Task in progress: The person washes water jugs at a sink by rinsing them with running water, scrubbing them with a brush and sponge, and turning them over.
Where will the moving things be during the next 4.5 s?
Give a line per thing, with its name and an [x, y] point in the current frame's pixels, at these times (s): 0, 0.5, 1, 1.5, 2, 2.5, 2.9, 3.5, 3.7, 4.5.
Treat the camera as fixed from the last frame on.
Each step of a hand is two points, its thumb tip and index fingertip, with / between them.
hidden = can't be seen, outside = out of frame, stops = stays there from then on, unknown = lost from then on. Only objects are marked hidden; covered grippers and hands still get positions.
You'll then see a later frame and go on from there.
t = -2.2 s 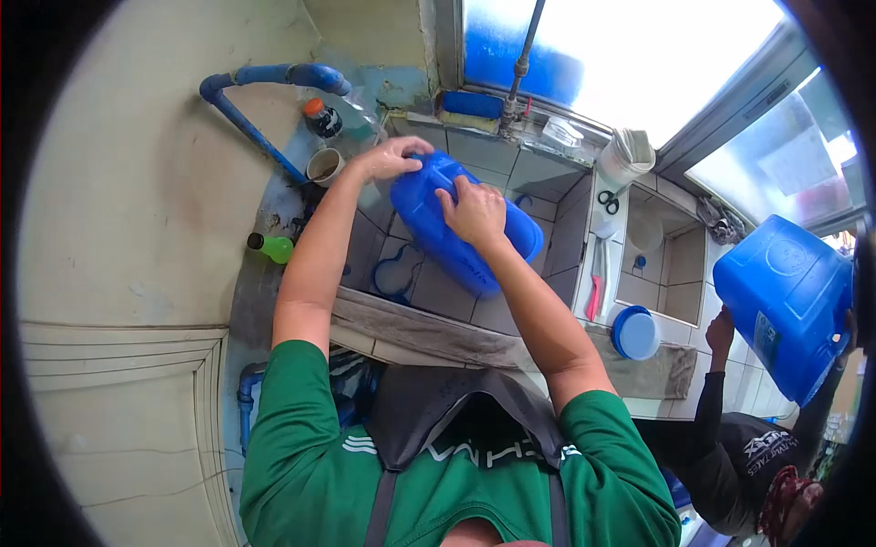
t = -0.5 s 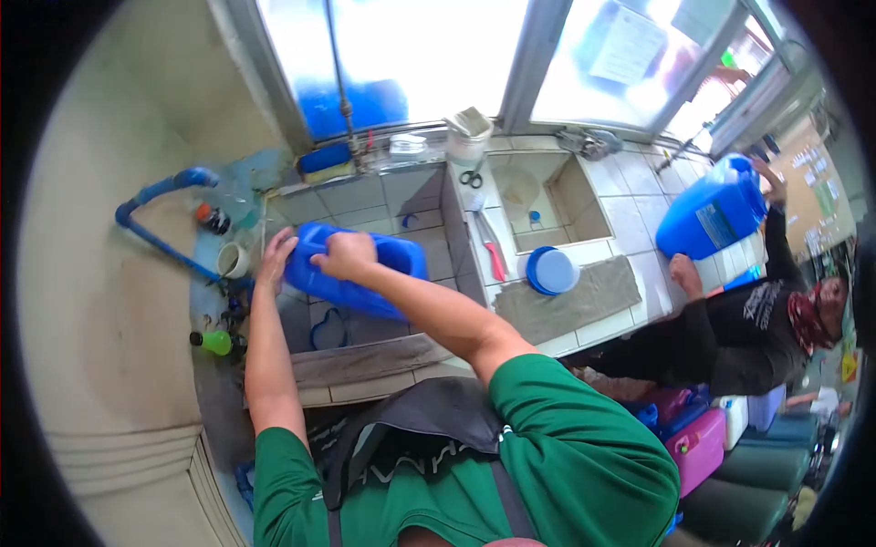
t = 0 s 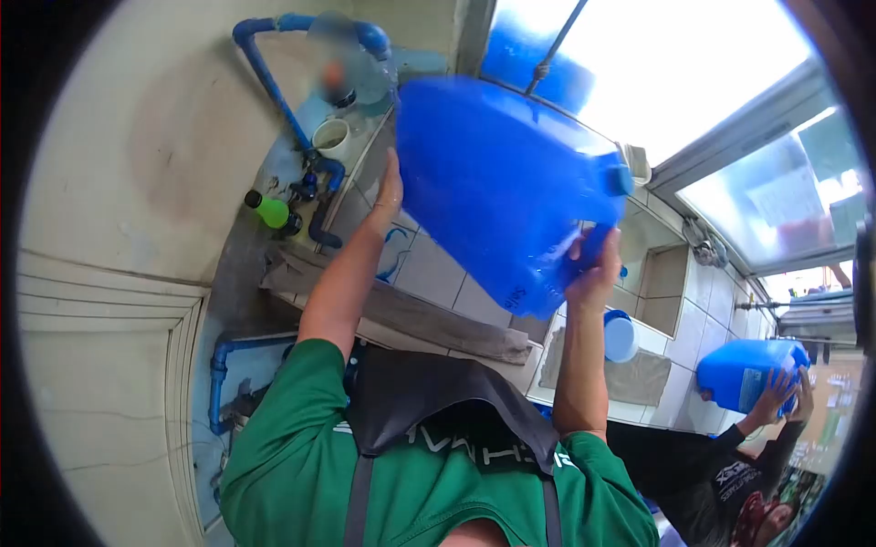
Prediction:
blue plastic water jug: [504, 191] [481, 213] [421, 218] [432, 209] [420, 204] [420, 208] [416, 220] [420, 201] [419, 199] [411, 200]
white scrub brush: [592, 249] [592, 249] [592, 249] [595, 251] [615, 222] [413, 143] [443, 118] [472, 160] [453, 130] [423, 134]
small blue jug cap: [620, 179] [444, 161] [409, 262] [436, 254] [427, 254] [434, 255] [429, 255] [435, 248] [435, 248] [397, 235]
left hand: [388, 149]/[402, 142] [398, 144]/[404, 136] [430, 210]/[398, 202] [441, 150]/[424, 115] [440, 169]/[383, 119] [434, 184]/[368, 165] [428, 185]/[379, 151] [433, 180]/[370, 162] [432, 179]/[367, 162] [419, 167]/[391, 133]
right hand: [621, 231]/[591, 229] [489, 172]/[497, 206] [378, 77]/[373, 96] [600, 258]/[605, 263] [615, 248]/[613, 249] [427, 146]/[429, 143] [400, 129]/[404, 129] [498, 174]/[494, 170] [467, 144]/[467, 145] [450, 159]/[451, 153]

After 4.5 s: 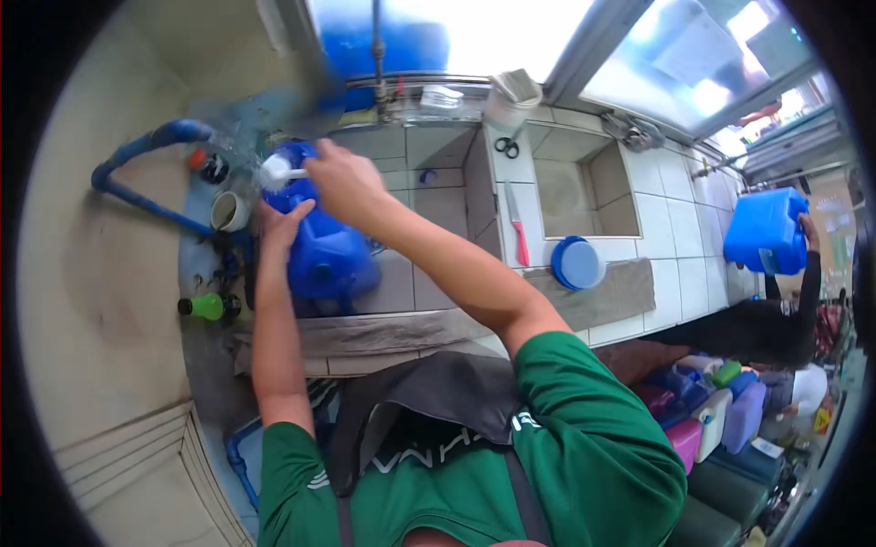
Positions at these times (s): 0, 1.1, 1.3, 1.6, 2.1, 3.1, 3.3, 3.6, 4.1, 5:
blue plastic water jug: [318, 232] [363, 166] [365, 167] [374, 215] [359, 159] [317, 208] [318, 210] [307, 212] [315, 238] [322, 219]
white scrub brush: [290, 172] hidden hidden [511, 185] stops
small blue jug cap: [320, 271] hidden hidden hidden [298, 300] [295, 283] [300, 285] [313, 292] [335, 303] [298, 274]
left hand: [308, 200]/[271, 182] [250, 216]/[237, 198] [263, 261]/[265, 242] [272, 188]/[282, 187] [311, 201]/[328, 201] [297, 162]/[288, 174] [296, 165]/[287, 176] [301, 169]/[296, 181] [297, 199]/[292, 210] [293, 158]/[284, 164]
right hand: [322, 183]/[320, 177] [517, 111]/[477, 118] [521, 139]/[493, 126] [480, 154]/[461, 171] [405, 32]/[410, 53] [544, 201]/[557, 197] [536, 184]/[548, 184] [553, 158]/[569, 158] [248, 186]/[244, 176] [442, 283]/[446, 275]

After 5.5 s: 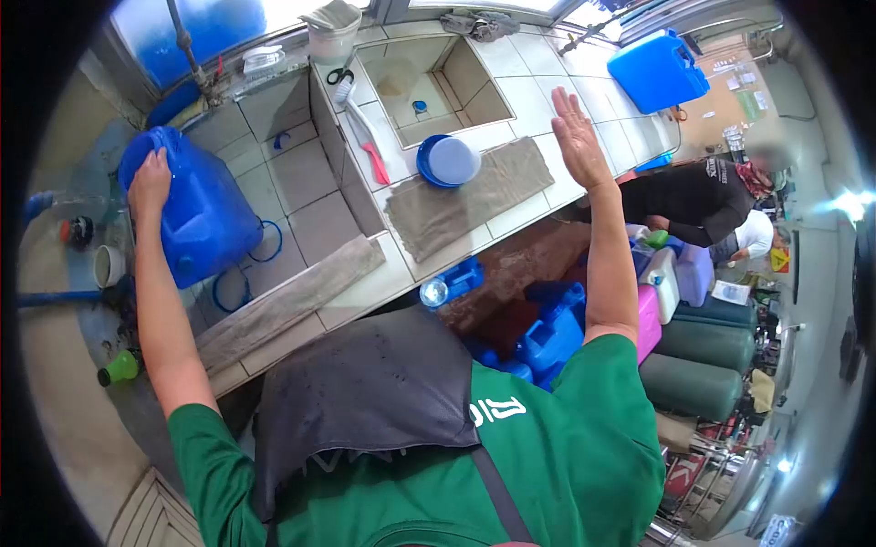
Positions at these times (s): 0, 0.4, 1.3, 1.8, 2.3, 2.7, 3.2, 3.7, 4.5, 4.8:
blue plastic water jug: [194, 208] [200, 197] [201, 200] [200, 201] [197, 209] [188, 223] [186, 160] [219, 205] [155, 158] [201, 190]
small blue jug cap: [183, 264] [184, 244] [181, 248] [182, 247] hidden hidden hidden [185, 345] [158, 319] [148, 300]
left hand: [161, 149]/[157, 155] [169, 133]/[164, 141] [166, 136]/[160, 146] [167, 136]/[161, 145] [161, 140]/[157, 148] [141, 175]/[142, 183] [91, 221]/[83, 212] [117, 232]/[125, 232] [165, 196]/[185, 195] [113, 200]/[131, 198]
right hand: [556, 120]/[556, 91] [564, 128]/[565, 102] [563, 129]/[570, 103] [565, 129]/[572, 101] [533, 131]/[547, 91] [358, 189]/[339, 169] [331, 68]/[307, 76] [311, 105]/[302, 132] unknown

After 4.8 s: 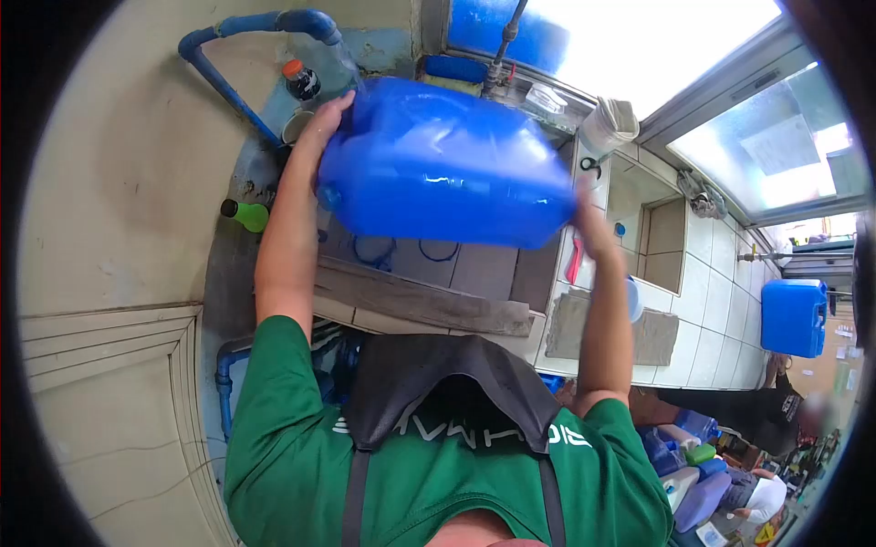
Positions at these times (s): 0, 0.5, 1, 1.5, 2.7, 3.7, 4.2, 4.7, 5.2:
blue plastic water jug: [445, 164] [406, 175] [419, 161] [423, 183] [406, 185] [395, 184] [397, 194] [392, 189] [392, 163]
white scrub brush: [584, 189] [584, 189] [584, 189] [584, 189] [587, 202] [426, 130] [347, 135] [375, 113] [592, 189]
small blue jug cap: [328, 197] hidden hidden hidden [408, 217] [410, 235] [412, 233] [409, 235] [365, 204]
left hand: [358, 93]/[374, 107] [460, 162]/[470, 152] [371, 105]/[367, 110] [418, 157]/[402, 148] [413, 124]/[395, 84] [403, 160]/[338, 145] [404, 160]/[341, 145] [404, 159]/[341, 144] [391, 126]/[363, 85]
right hand: [590, 178]/[556, 189] [445, 149]/[474, 113] [418, 176]/[431, 119] [437, 193]/[433, 133] [584, 218]/[591, 220] [442, 125]/[442, 121] [359, 119]/[358, 113] [390, 122]/[390, 120] [592, 213]/[595, 211]

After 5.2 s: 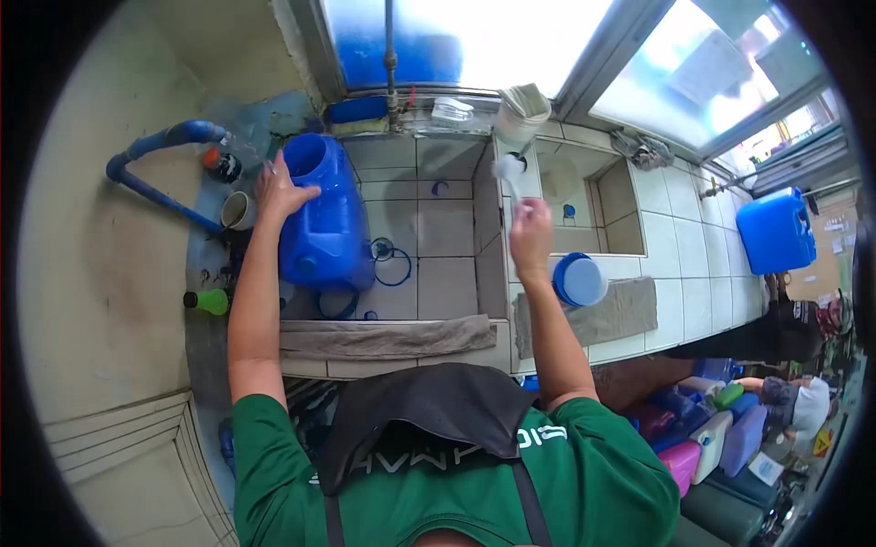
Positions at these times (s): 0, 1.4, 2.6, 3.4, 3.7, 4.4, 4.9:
blue plastic water jug: [322, 219] [388, 167] [356, 174] [334, 233] [338, 227] [407, 220] [357, 222]
white scrub brush: [513, 183] hidden [526, 202] stops
small blue jug cap: [308, 264] hidden [301, 305] [369, 254] hidden hidden hidden
left hand: [311, 185]/[276, 154] [278, 220]/[266, 200] [336, 224]/[356, 222] [323, 170]/[309, 178] [312, 171]/[292, 158] [315, 179]/[317, 183] [325, 154]/[316, 153]
right hand: [520, 207]/[524, 204] [546, 139]/[507, 151] [391, 3]/[392, 45] [364, 231]/[386, 201] [322, 225]/[339, 199] [499, 228]/[496, 222] [439, 231]/[441, 239]

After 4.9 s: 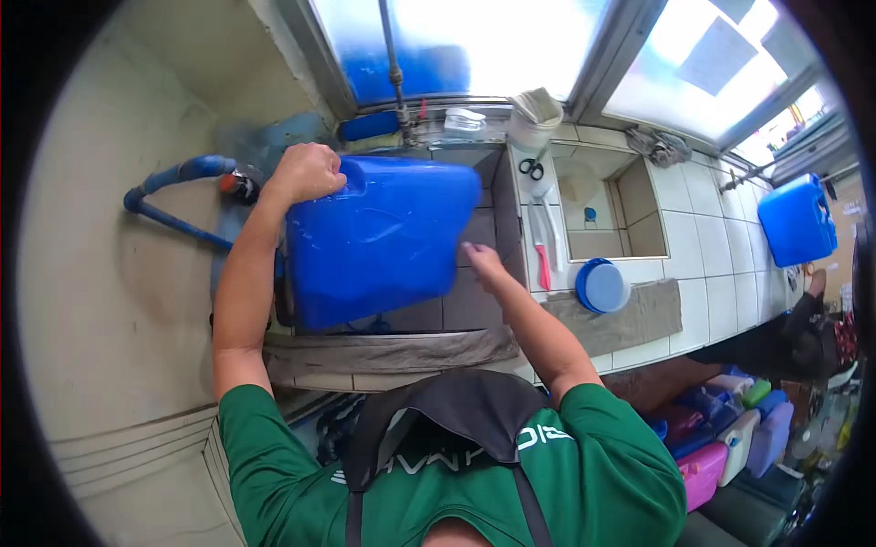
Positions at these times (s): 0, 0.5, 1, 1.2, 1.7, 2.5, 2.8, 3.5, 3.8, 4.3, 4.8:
blue plastic water jug: [376, 239] [364, 250] [371, 252] [365, 248] [365, 247] [398, 242] [406, 250] [388, 242] [389, 218] [409, 220] [363, 264]
left hand: [338, 176]/[330, 175] [331, 193]/[318, 205] [309, 193]/[317, 209] [314, 184]/[320, 209] [312, 183]/[319, 204] [350, 173]/[360, 187] [371, 163]/[374, 161] [362, 207]/[354, 204] [298, 188]/[292, 185] [297, 228]/[321, 219] [359, 284]/[356, 266]
right hand: [459, 243]/[463, 251] [408, 285]/[437, 244] [415, 226]/[437, 226] [405, 220]/[431, 224] [400, 221]/[428, 224] [450, 225]/[462, 232] [460, 260]/[476, 267] [464, 284]/[467, 286] [516, 209]/[492, 222] [479, 163]/[474, 205] [280, 229]/[309, 234]

